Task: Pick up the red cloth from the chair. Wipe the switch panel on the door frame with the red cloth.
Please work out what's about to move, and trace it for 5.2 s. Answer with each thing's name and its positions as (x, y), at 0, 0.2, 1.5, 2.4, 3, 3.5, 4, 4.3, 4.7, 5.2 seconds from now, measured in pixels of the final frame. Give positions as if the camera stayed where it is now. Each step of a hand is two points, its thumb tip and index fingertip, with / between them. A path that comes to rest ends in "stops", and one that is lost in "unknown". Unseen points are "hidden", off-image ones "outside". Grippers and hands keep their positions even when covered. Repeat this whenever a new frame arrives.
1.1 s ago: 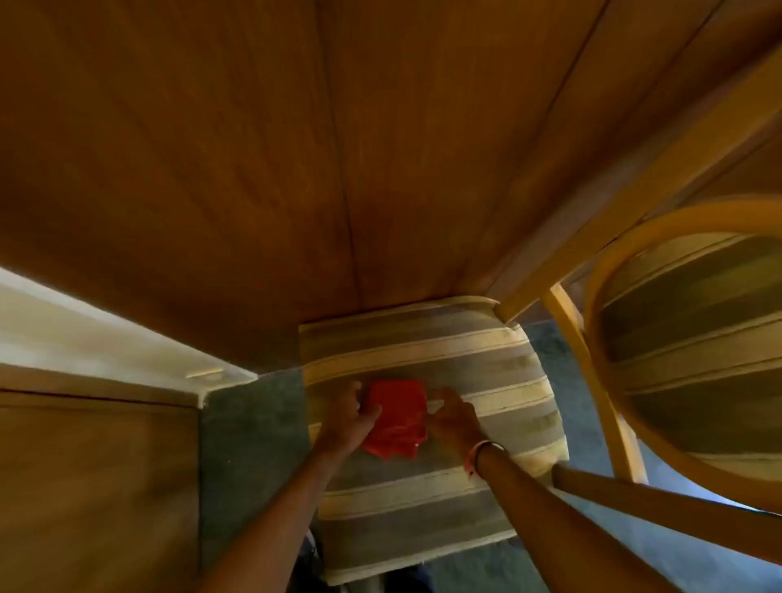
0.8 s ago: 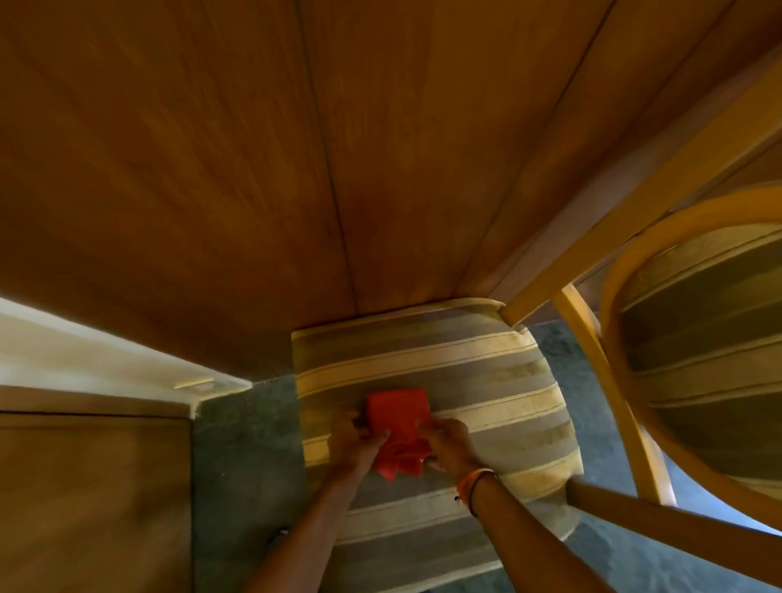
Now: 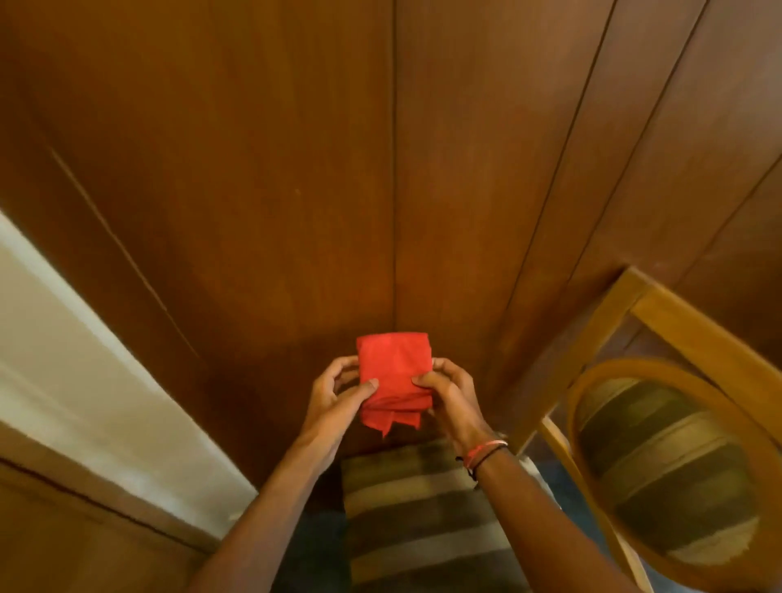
folded red cloth: (395, 378) (345, 301) outside outside outside outside outside outside outside outside
left hand: (377, 385)/(370, 366) (324, 310)/(314, 283) outside outside outside outside outside outside outside outside
right hand: (411, 387)/(416, 376) (372, 317)/(380, 287) outside outside outside outside outside outside outside outside

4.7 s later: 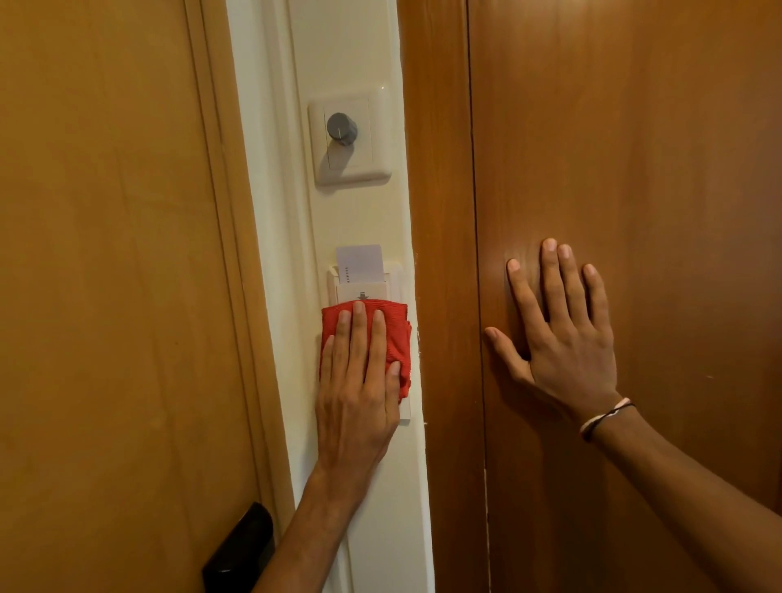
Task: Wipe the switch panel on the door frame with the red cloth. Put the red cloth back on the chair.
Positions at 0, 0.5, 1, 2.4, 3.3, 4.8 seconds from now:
folded red cloth: (367, 348) (367, 341) (362, 337) (372, 345) (450, 376) outside
left hand: (394, 362)/(370, 323) (390, 355)/(366, 313) (389, 354)/(361, 308) (393, 355)/(372, 311) (427, 363)/(394, 327) outside
right hand: (492, 325)/(523, 258) (491, 326)/(524, 258) (492, 326)/(525, 259) (492, 323)/(522, 261) (480, 350)/(478, 348) outside

